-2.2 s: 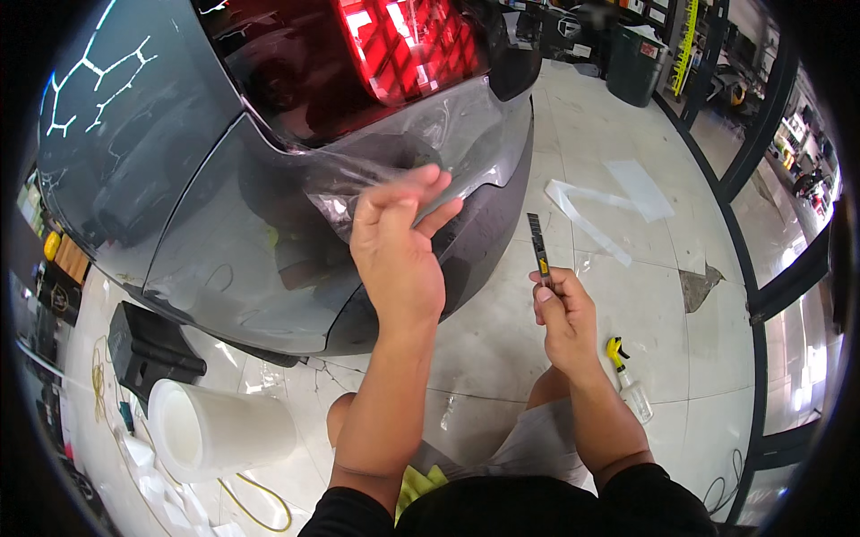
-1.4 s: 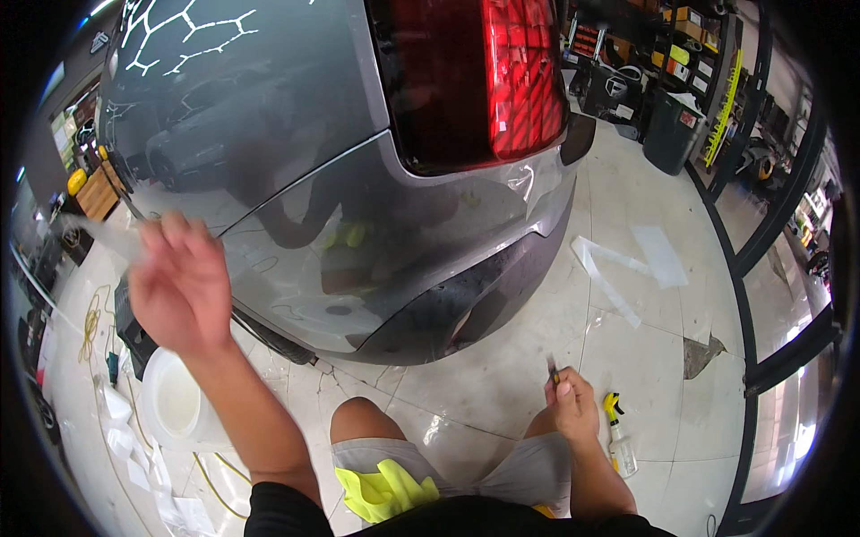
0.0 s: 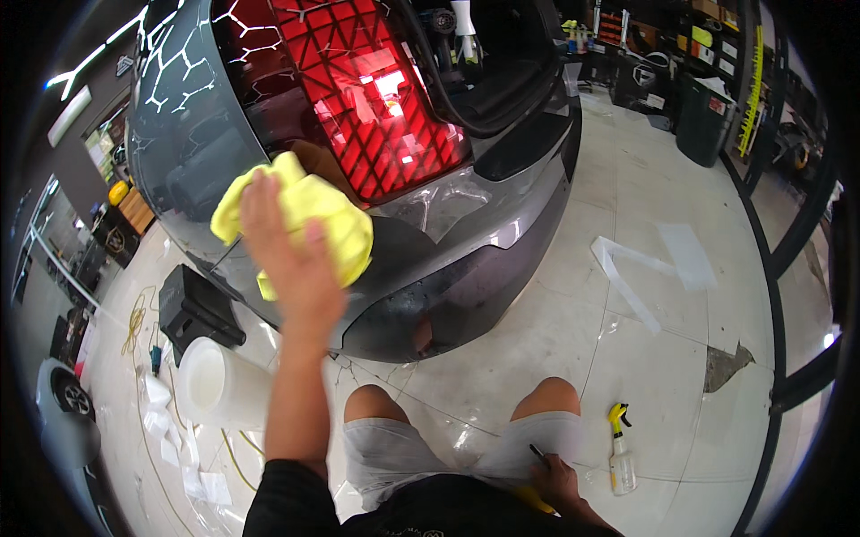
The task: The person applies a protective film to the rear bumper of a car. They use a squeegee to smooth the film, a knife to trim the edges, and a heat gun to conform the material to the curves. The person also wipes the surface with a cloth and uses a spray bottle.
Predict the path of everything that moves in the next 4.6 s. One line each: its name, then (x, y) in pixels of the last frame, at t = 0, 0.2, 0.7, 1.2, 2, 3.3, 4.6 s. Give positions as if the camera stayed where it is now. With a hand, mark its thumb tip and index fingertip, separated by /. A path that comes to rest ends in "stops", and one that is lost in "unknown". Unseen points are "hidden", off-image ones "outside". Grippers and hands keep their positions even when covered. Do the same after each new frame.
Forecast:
snap-off utility knife: (540, 456) (538, 456) (548, 450) (558, 425) (468, 300) (385, 288) (421, 251)
yellow microfiber cloth: (302, 222) (364, 244) (431, 507) (428, 455) stops
yellow squeegee: (535, 499) (535, 499) (535, 499) (535, 499) (535, 499) (481, 175) (550, 425)
left hand: (310, 218)/(274, 177) (387, 240)/(371, 205) (397, 488)/(407, 471) (429, 247)/(414, 225) (453, 322)/(462, 300) (368, 287)/(370, 276) (429, 246)/(418, 228)
right hand: (535, 472)/(547, 460) (536, 473)/(545, 462) (553, 468)/(554, 460) (564, 437)/(560, 426) (533, 392)/(548, 370) (484, 170)/(464, 163) (554, 437)/(550, 421)

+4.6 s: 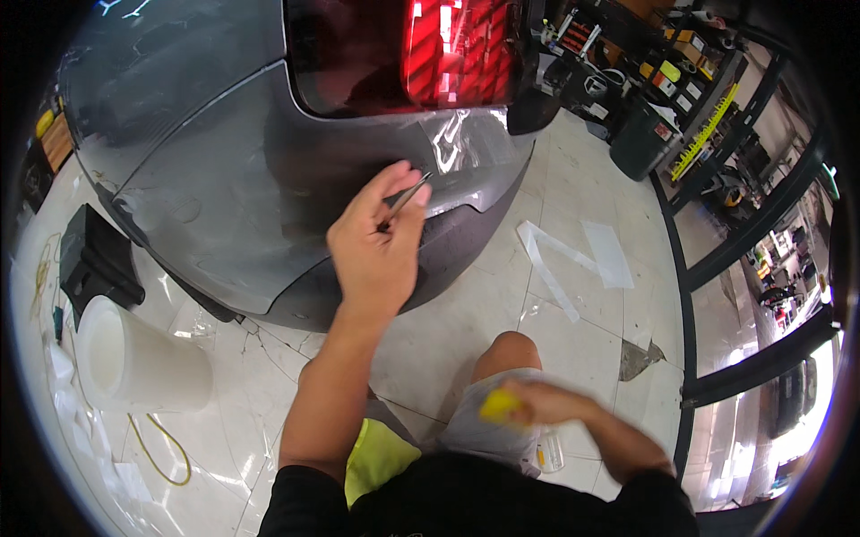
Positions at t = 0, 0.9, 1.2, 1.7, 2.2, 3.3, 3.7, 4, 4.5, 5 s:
snap-off utility knife: (406, 199) (487, 238) (538, 152) (476, 163) (447, 132) (442, 129) (443, 127) (455, 126) (465, 125) (463, 124)
yellow squeegee: (501, 404) (515, 450) stops
clear film offcut: (457, 138) (457, 138) (457, 138) (446, 133) (436, 132) (440, 134) (444, 136) (447, 137) (448, 145) (446, 148)
left hand: (419, 193)/(405, 170) (490, 271)/(460, 190) (415, 166)/(387, 135) (386, 129)/(396, 123) (397, 125)/(409, 118) (390, 124)/(405, 120) unknown
right hand: (509, 417)/(501, 401) (479, 261)/(481, 231) (533, 202)/(528, 173) (511, 188)/(499, 157) (495, 158)/(472, 125) (491, 151)/(465, 117) (496, 153)/(467, 115) (512, 154)/(482, 117) (521, 151)/(496, 116) (521, 150)/(497, 113)

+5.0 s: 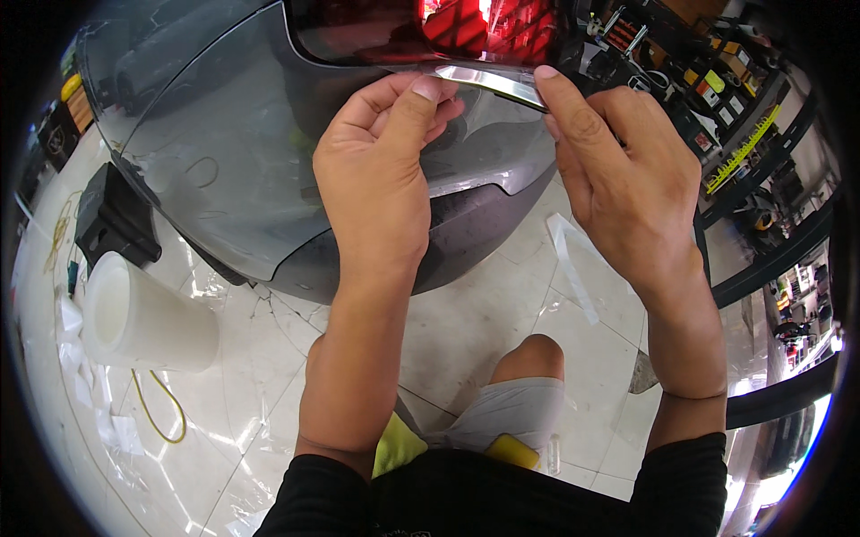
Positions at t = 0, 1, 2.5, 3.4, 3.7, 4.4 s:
snap-off utility knife: (503, 87) (497, 92) (508, 83) (540, 71) (546, 70) (551, 70)
clear film offcut: (481, 114) (491, 118) (484, 90) (488, 77) (493, 75) (500, 77)
left hand: (428, 79)/(430, 81) (474, 102)/(471, 103) (469, 105)/(455, 98) (486, 101)/(467, 92) stops
right hand: (568, 127)/(544, 77) (556, 138)/(551, 84) (544, 113)/(548, 77) (563, 94)/(572, 58) (569, 93)/(578, 59) (575, 88)/(582, 60)

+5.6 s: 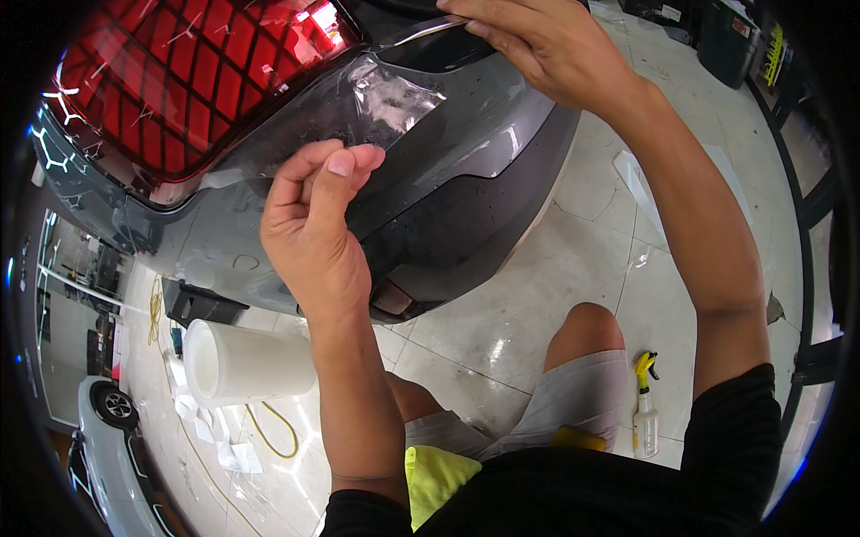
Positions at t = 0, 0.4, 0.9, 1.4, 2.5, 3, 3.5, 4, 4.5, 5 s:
snap-off utility knife: (430, 31) (425, 40) (428, 56) (565, 110) (570, 402) (572, 401) (634, 355) (597, 474) hidden hidden
yellow microfiber cloth: (435, 479) (435, 479) (435, 479) (435, 479) (94, 341) (326, 248) (298, 358) hidden hidden hidden
yellow squeegee: (580, 439) (580, 439) (580, 439) (580, 439) (580, 439) (561, 441) (603, 406) hidden outside hidden
clear film offcut: (370, 111) (379, 132) (354, 165) (368, 267) hidden hidden hidden hidden hidden hidden
left hand: (337, 154)/(333, 144) (342, 174)/(336, 160) (344, 196)/(343, 184) (336, 272)/(335, 264) (227, 243)/(182, 237) (456, 200)/(470, 181) (351, 335)/(349, 293) outside/(498, 524) (197, 531)/(226, 526) unknown
right hand: (477, 27)/outside (474, 36)/(447, 12) (490, 48)/(454, 26) (581, 131)/(565, 104) (560, 432)/(583, 412) (566, 429)/(583, 411) (609, 385)/(604, 372) outside/(564, 509) outside outside

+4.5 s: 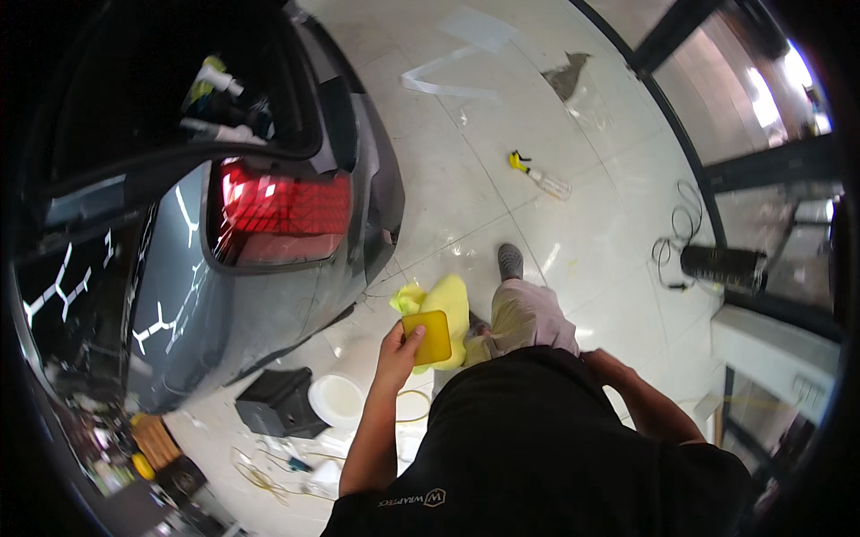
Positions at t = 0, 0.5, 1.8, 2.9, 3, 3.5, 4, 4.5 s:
yellow microfiber cloth: (443, 311) (482, 281) (389, 280) (428, 208) (448, 189) (392, 186) (394, 176) (376, 156)
yellow squeegee: (426, 338) (429, 364) (324, 280) (218, 426) (284, 464) stops
left hand: (426, 327)/(428, 322) (445, 345)/(439, 337) (344, 324)/(336, 328) (363, 261)/(370, 243) (375, 264)/(383, 241) (154, 233)/(141, 212) (178, 251)/(154, 220) (183, 251)/(157, 218)
right hand: (578, 375)/(574, 359) (546, 359)/(544, 349) (347, 264)/(348, 232) (424, 247)/(412, 226) (422, 242)/(408, 232) (343, 236)/(341, 225) (365, 227)/(357, 226) (355, 177)/(348, 173)

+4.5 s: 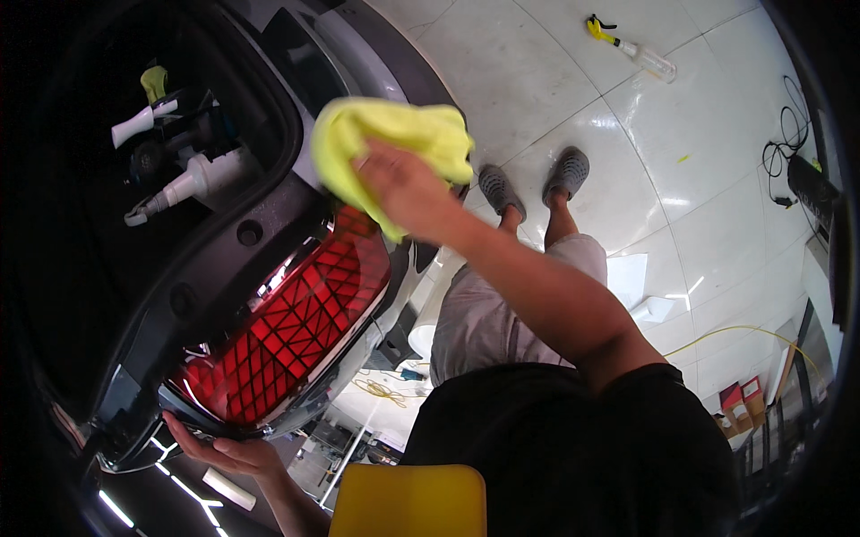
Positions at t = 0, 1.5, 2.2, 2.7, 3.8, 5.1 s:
yellow microfiber cloth: (387, 148) (280, 371) (405, 281) (408, 126) (595, 414) (396, 211)
left hand: (215, 447)/(170, 417) (254, 437)/(225, 428) (246, 442)/(219, 422) (239, 427)/(214, 413) (589, 396)/(594, 381) (425, 189)/(401, 190)
right hand: (369, 175)/(360, 161) (261, 368)/(234, 353) (346, 284)/(345, 268) (376, 126)/(383, 121) (626, 464)/(602, 443) unknown

